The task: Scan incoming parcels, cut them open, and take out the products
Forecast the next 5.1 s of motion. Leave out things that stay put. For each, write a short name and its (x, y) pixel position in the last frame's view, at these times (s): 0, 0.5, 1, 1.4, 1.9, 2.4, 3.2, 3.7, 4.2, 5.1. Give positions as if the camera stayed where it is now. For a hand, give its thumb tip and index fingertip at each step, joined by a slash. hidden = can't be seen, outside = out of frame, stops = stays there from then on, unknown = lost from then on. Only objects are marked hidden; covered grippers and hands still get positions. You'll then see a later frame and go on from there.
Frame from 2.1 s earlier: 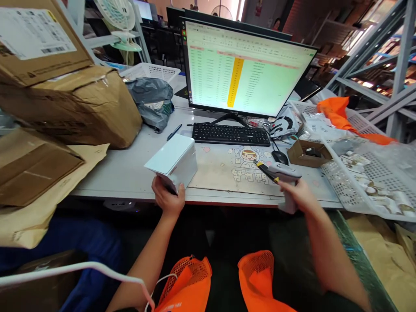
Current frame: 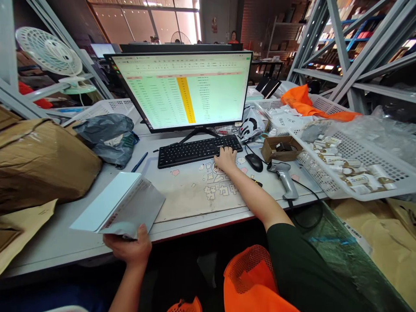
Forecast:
grey barcode scanner: (284, 178) (284, 178) (284, 178) (284, 178) (284, 178) (284, 178) (284, 178) (288, 179) (286, 197) (280, 176)
small taped cardboard parcel: (8, 238) (8, 238) (8, 238) (8, 238) (8, 238) (8, 238) outside (40, 238) (129, 213) (133, 214)
right hand: (215, 155)/(220, 151) (216, 153)/(219, 151) (206, 147)/(211, 144) (213, 155)/(218, 150) (213, 158)/(218, 153) (215, 151)/(218, 142) unknown

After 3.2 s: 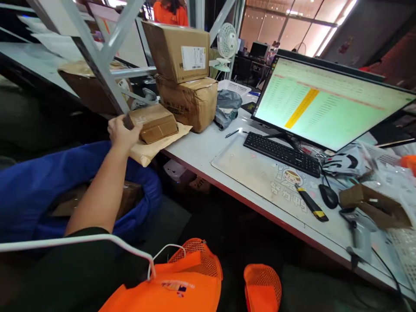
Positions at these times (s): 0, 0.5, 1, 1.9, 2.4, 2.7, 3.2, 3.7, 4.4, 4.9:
grey barcode scanner: (359, 232) (363, 230) (369, 237) (355, 220) (357, 223) stops
small taped cardboard parcel: (153, 122) (191, 139) (232, 158) (235, 160) (250, 155) (248, 155) (243, 161) (244, 162) (222, 156) (235, 164)
black and yellow utility knife: (312, 204) (312, 204) (312, 204) (312, 204) (308, 202) (305, 201) (299, 200) (263, 189) (307, 212) (262, 206)

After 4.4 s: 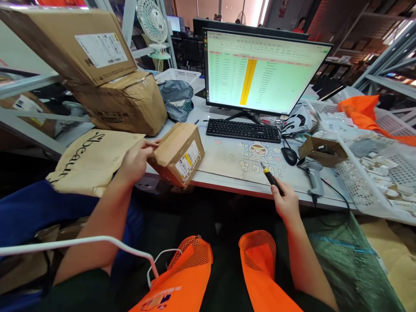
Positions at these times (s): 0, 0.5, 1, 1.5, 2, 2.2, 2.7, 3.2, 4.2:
small taped cardboard parcel: (177, 154) (191, 158) (189, 158) (186, 157) (189, 159) (191, 157) (195, 155) (193, 153) (194, 152)
black and yellow utility knife: (272, 180) (227, 189) (224, 178) (220, 165) (207, 157) (228, 161) (261, 165) stops
left hand: (163, 148)/(165, 144) (185, 181)/(198, 147) (196, 183)/(197, 150) (208, 182)/(196, 163) (220, 174)/(207, 166) (220, 175)/(206, 166) (192, 171)/(196, 159) (189, 158)/(195, 148) (191, 137)/(185, 126)
right hand: (271, 184)/(270, 175) (233, 198)/(228, 183) (233, 184)/(231, 171) (222, 171)/(218, 162) (202, 164)/(205, 156) (226, 173)/(231, 164) (228, 160)/(229, 150) (205, 150)/(206, 145) (207, 151)/(209, 135)

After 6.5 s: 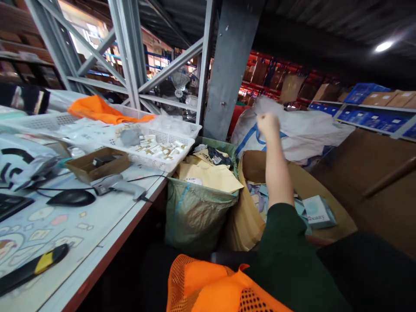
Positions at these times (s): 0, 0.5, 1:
right hand: (260, 116)/(260, 122) (174, 173)/(174, 174) (119, 207)/(124, 198)

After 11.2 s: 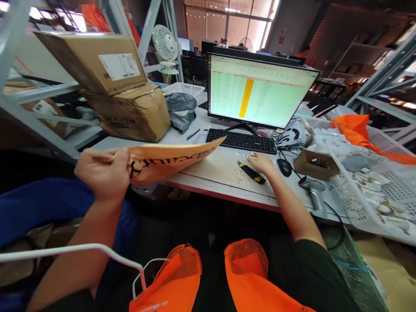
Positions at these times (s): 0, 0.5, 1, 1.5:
black and yellow utility knife: (252, 172) (267, 167) (274, 146) (266, 172)
yellow padded envelope with lettering: (197, 159) (212, 155) (214, 168) (216, 165)
right hand: (249, 160)/(255, 156) (265, 174)/(265, 161) (270, 158)/(271, 148) (258, 171)/(259, 163)

